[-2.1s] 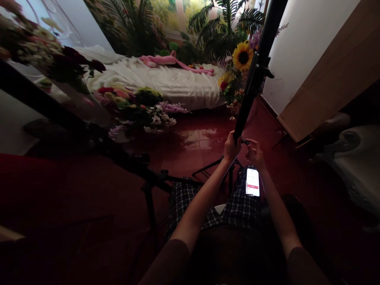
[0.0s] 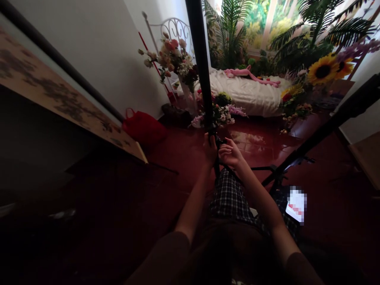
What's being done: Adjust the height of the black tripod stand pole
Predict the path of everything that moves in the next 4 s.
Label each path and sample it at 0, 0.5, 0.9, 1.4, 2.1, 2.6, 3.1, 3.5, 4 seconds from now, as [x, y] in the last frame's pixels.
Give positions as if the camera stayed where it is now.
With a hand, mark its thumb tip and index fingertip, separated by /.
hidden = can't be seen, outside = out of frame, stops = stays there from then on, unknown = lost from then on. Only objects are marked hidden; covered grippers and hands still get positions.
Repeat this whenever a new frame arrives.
black tripod light stand: [315, 139] [315, 139] [315, 139] [315, 139] [315, 139] [315, 139] [315, 139] [319, 131] [320, 131]
left hand: [212, 136]/[214, 135] [212, 136]/[214, 135] [209, 125]/[216, 129] [203, 91]/[213, 99] [209, 103]/[213, 104] [219, 158]/[213, 151] [280, 154]/[277, 147] [303, 149]/[300, 147] [304, 149]/[299, 147]
right hand: [225, 137]/[232, 148] [224, 145]/[228, 147] [225, 156]/[222, 150] [225, 149]/[225, 138] [223, 135]/[224, 150] [258, 150]/[255, 155] [296, 162]/[290, 166] [303, 164]/[300, 164] [317, 155]/[303, 163]

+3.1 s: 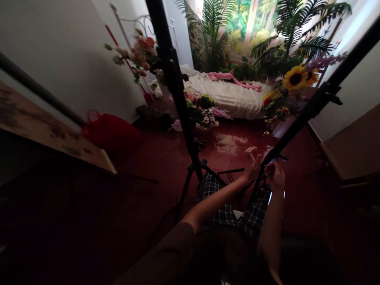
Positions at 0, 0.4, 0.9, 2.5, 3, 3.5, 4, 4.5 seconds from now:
left hand: [259, 155]/[256, 148] [280, 149]/[278, 146] [280, 148]/[277, 147] [280, 150]/[275, 143] [278, 152]/[275, 143] [280, 151]/[276, 143] stops
right hand: [274, 161]/[269, 165] [280, 162]/[278, 163] [291, 154]/[280, 162] [310, 88]/[327, 81] unknown

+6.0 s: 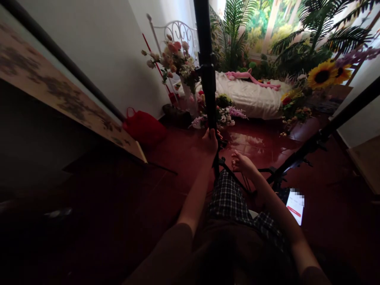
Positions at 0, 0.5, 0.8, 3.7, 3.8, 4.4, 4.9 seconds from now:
right hand: [234, 150]/[232, 156] [223, 144]/[231, 144] [222, 142]/[230, 147] [221, 145]/[225, 145] [222, 141]/[225, 148] [290, 155]/[283, 156] [309, 165]/[301, 166]

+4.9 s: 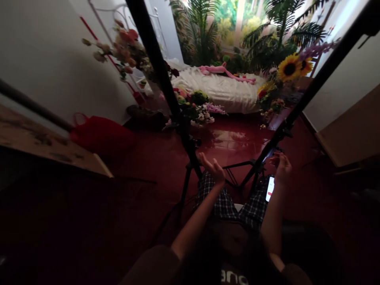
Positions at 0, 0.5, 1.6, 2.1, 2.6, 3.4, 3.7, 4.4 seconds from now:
left hand: [213, 159]/[204, 152] [278, 148]/[273, 138] [276, 148]/[271, 139] [276, 149]/[271, 139] [277, 148]/[271, 139] [276, 147]/[270, 137] [275, 145]/[272, 139] [275, 143]/[271, 139]
right hand: [282, 153]/[276, 154] [286, 154]/[281, 155] [281, 152]/[283, 146] [287, 145]/[287, 148] [282, 145]/[282, 145] [269, 124]/[270, 133] unknown

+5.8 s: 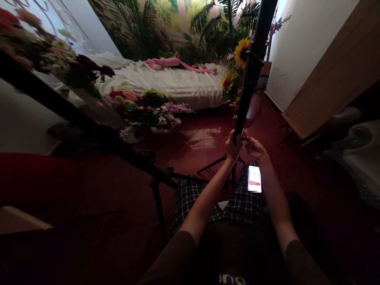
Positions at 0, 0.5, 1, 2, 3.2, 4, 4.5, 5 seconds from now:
black tripod light stand: [110, 140] [110, 140] [110, 140] [94, 129] [93, 129] [92, 131] [80, 132] [97, 128]
left hand: [240, 134]/[237, 130] [232, 148]/[232, 145] [135, 164]/[141, 166] [129, 153]/[137, 150] unknown
right hand: [245, 138]/[244, 134] [243, 150]/[247, 149] [211, 166]/[213, 164] [147, 157]/[152, 161] [152, 161]/[153, 152] [143, 152]/[158, 163] [149, 148]/[155, 165] [237, 139]/[231, 143]

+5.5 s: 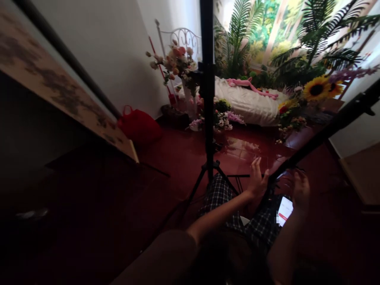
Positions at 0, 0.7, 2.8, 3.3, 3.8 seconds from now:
black tripod light stand: [306, 149] [312, 143] stops
left hand: [267, 171]/[261, 158] [298, 160]/[295, 155] [300, 160]/[295, 156] [299, 161]/[293, 152] [295, 161]/[292, 153]
right hand: [296, 172]/[295, 170] [307, 172]/[294, 175] [337, 100]/[348, 85] unknown

